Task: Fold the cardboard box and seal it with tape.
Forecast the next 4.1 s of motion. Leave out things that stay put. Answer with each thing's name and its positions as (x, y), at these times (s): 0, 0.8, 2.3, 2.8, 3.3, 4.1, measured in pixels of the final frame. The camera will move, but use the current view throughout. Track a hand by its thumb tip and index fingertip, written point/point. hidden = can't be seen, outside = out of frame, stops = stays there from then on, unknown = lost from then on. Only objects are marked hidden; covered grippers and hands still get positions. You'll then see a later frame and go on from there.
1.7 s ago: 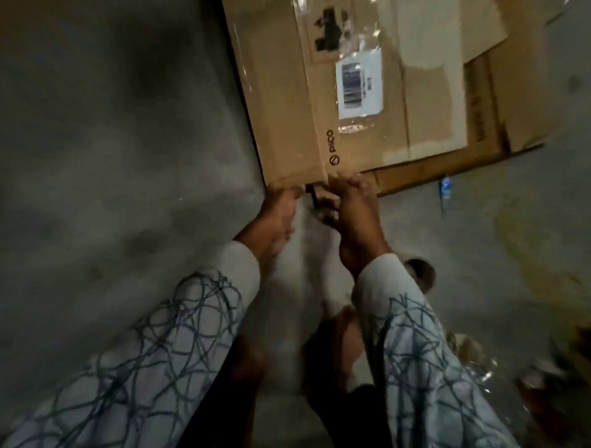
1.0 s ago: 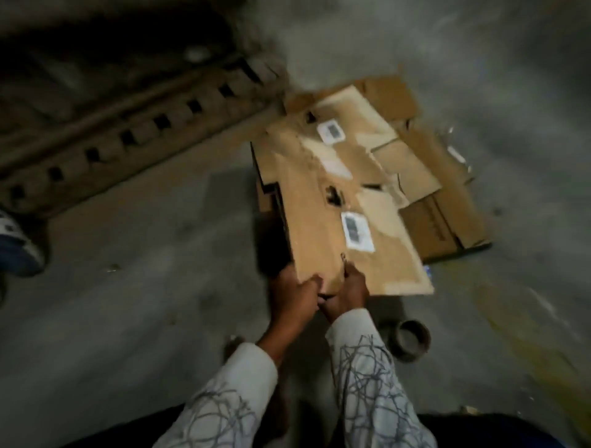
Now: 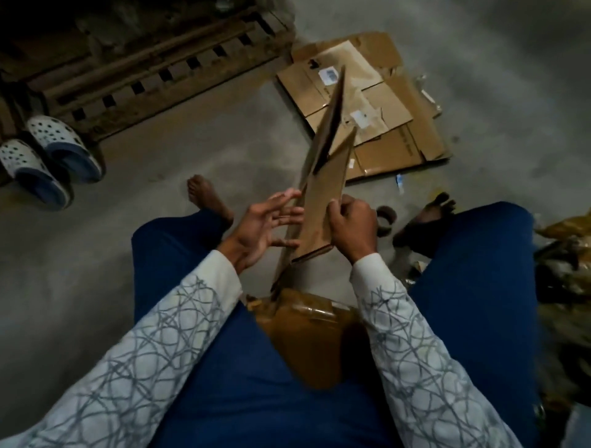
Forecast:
brown cardboard box: (321, 189) (272, 191) (308, 201) (312, 200) (312, 200) (313, 205)
left hand: (290, 195)/(302, 195) (293, 215)/(280, 220) (290, 212)/(270, 198) (315, 267)/(305, 233) (300, 240)/(283, 228) (274, 170)/(244, 146)
right hand: (333, 202)/(331, 218) (296, 224)/(299, 224) (326, 236)/(380, 217) (311, 225)/(337, 223) (316, 213)/(357, 188) (317, 258)/(329, 223)

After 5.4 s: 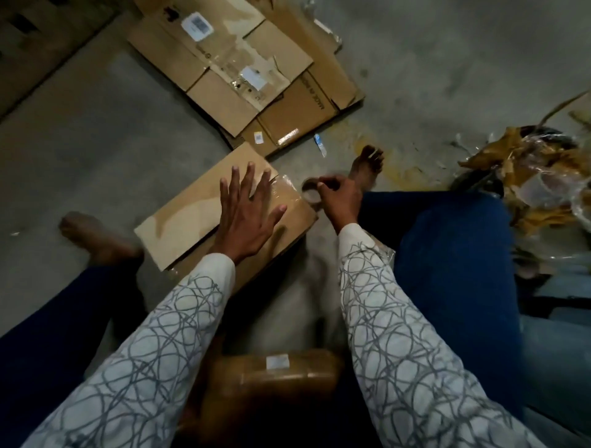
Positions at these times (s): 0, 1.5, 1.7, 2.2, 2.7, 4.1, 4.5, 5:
brown cardboard box: (231, 217) (217, 257) stops
roll of clear packing tape: (315, 191) (221, 236) (207, 291) (218, 313) (228, 272) (213, 271) (214, 272) (206, 278)
left hand: (283, 206)/(266, 169) (202, 251)/(195, 233) (172, 292)/(173, 307) (167, 305)/(174, 314) (195, 294)/(183, 262) (174, 274)/(185, 273) (180, 285)/(187, 282) (166, 291)/(179, 287)
right hand: (322, 184)/(322, 178) (241, 229)/(238, 235) (203, 280)/(196, 258) (193, 338)/(194, 293) (203, 305)/(207, 266) (205, 302)/(208, 243) (216, 299)/(214, 255) (203, 308)/(202, 260)

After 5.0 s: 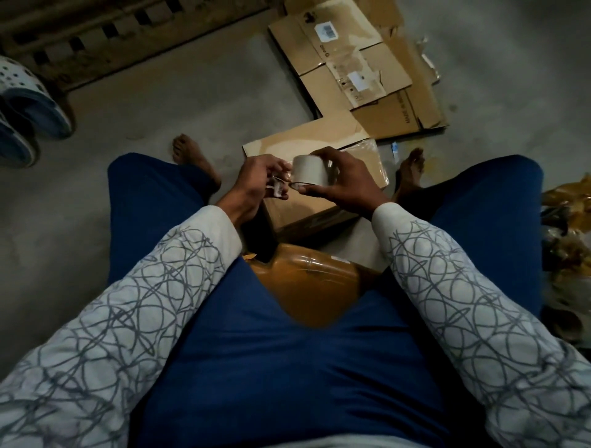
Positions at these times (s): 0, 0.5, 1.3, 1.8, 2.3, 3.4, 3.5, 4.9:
roll of clear packing tape: (310, 173) (313, 170) (316, 157) (319, 168) (329, 160) (305, 166) (304, 164) (296, 168)
left hand: (278, 172)/(290, 171) (289, 164)/(290, 162) (290, 166)/(289, 167) (289, 192)/(296, 182) (269, 173)/(273, 173) (252, 178)/(256, 179) (250, 179)/(254, 182) (264, 176)/(251, 172)
right hand: (302, 192)/(312, 160) (310, 192)/(317, 155) (321, 168)/(337, 138) (336, 183)/(333, 149) (336, 168)/(339, 141) (314, 174)/(315, 153) (314, 167)/(314, 148) (312, 171)/(311, 154)

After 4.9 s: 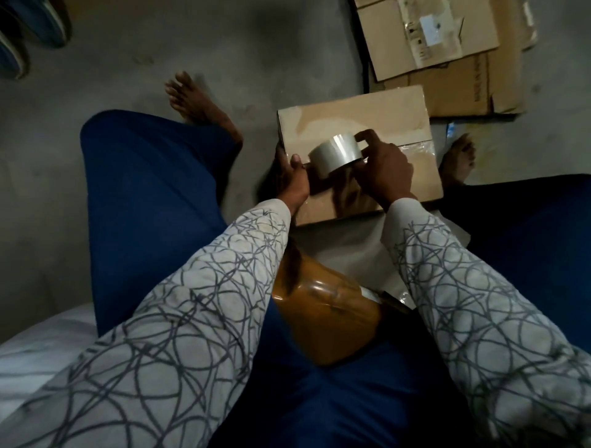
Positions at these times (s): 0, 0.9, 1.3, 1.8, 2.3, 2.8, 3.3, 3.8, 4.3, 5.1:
brown cardboard box: (358, 153) (362, 158) (358, 157) (361, 157) (360, 159) (353, 160) (342, 161) (341, 166) (335, 163) (331, 186)
roll of clear packing tape: (335, 155) (443, 144) (437, 150) (441, 134) (452, 136) (444, 138) (445, 135) (461, 148) (454, 152) (433, 172)
left hand: (294, 157)/(278, 146) (296, 153)/(278, 156) (369, 200)/(355, 155) (372, 201)/(354, 157) (385, 205)/(377, 151) (438, 207)/(412, 145) (422, 205)/(405, 147) (421, 210)/(412, 145) (429, 211)/(435, 143) (482, 135)/(476, 125)
right hand: (355, 165)/(358, 141) (438, 158)/(468, 124) (438, 162)/(461, 134) (457, 144)/(469, 112) (447, 154)/(473, 113) (431, 150)/(473, 111) (426, 149)/(461, 116) (440, 146)/(487, 130) (439, 145)/(468, 141) (471, 142)/(469, 148)

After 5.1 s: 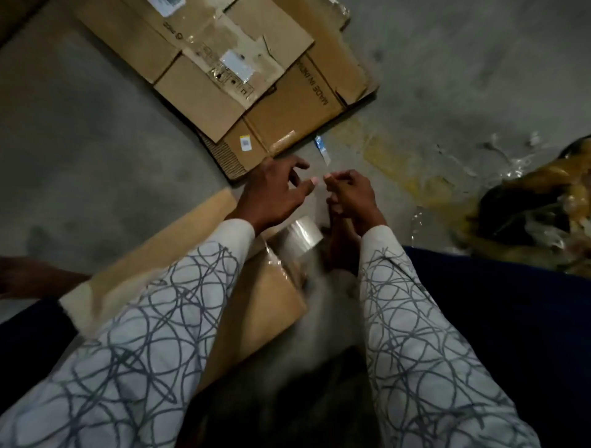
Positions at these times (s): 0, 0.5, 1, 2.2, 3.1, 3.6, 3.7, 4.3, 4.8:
brown cardboard box: (217, 291) (217, 291) (217, 291) (217, 291) (217, 291) (217, 291) (217, 291) (184, 296) (173, 319)
roll of clear packing tape: (297, 239) (297, 239) (297, 239) (305, 237) (312, 222) (297, 184) (298, 185) (11, 354) outside
blue-handled cutter blade: (322, 150) (320, 144) hidden (304, 276) (309, 267) (294, 289) (297, 290) (254, 263) (221, 309)
left hand: (317, 180)/(309, 166) (313, 165)/(312, 148) (301, 142)/(306, 142) (302, 251)/(305, 242) (297, 248)/(308, 229) (295, 224)/(294, 198) (298, 225)/(294, 200) (14, 407)/outside outside/(86, 414)
right hand: (325, 174)/(330, 177) (318, 149)/(333, 141) (323, 127)/(329, 127) (289, 296)/(300, 292) (309, 273)/(306, 261) (297, 302)/(301, 292) (295, 300)/(300, 293) (258, 290)/(267, 274) (217, 355)/(235, 317)

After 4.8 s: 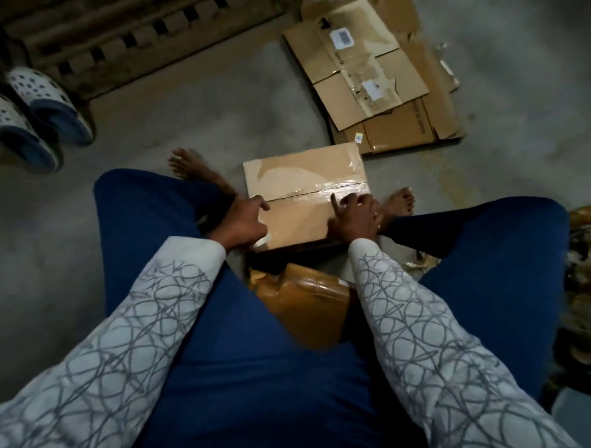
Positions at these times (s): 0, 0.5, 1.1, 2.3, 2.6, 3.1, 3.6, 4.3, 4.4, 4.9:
brown cardboard box: (307, 197) (305, 194) (305, 194) (291, 163) (280, 153) (283, 161) stops
roll of clear packing tape: (259, 236) (287, 225) (299, 220) (278, 166) (271, 150) (324, 152) (377, 148) (357, 141) (356, 142) hidden
blue-handled cutter blade: (334, 204) hidden hidden (310, 171) stops
left hand: (256, 227)/(266, 208) (288, 231)/(284, 197) (299, 213)/(272, 192) (258, 181)/(261, 177) (256, 161)/(259, 159) (316, 140)/(309, 145) (325, 89)/(319, 90) (324, 93)/(317, 91) (321, 94)/(314, 93) (330, 95)/(319, 104)
right hand: (332, 219)/(348, 204) (277, 232)/(284, 218) (294, 224)/(294, 211) (334, 148)/(347, 150) (322, 150)/(331, 140) (307, 156)/(315, 141) (360, 120)/(364, 125) (345, 128)/(355, 141) (344, 129)/(356, 140) (341, 135)/(353, 142)

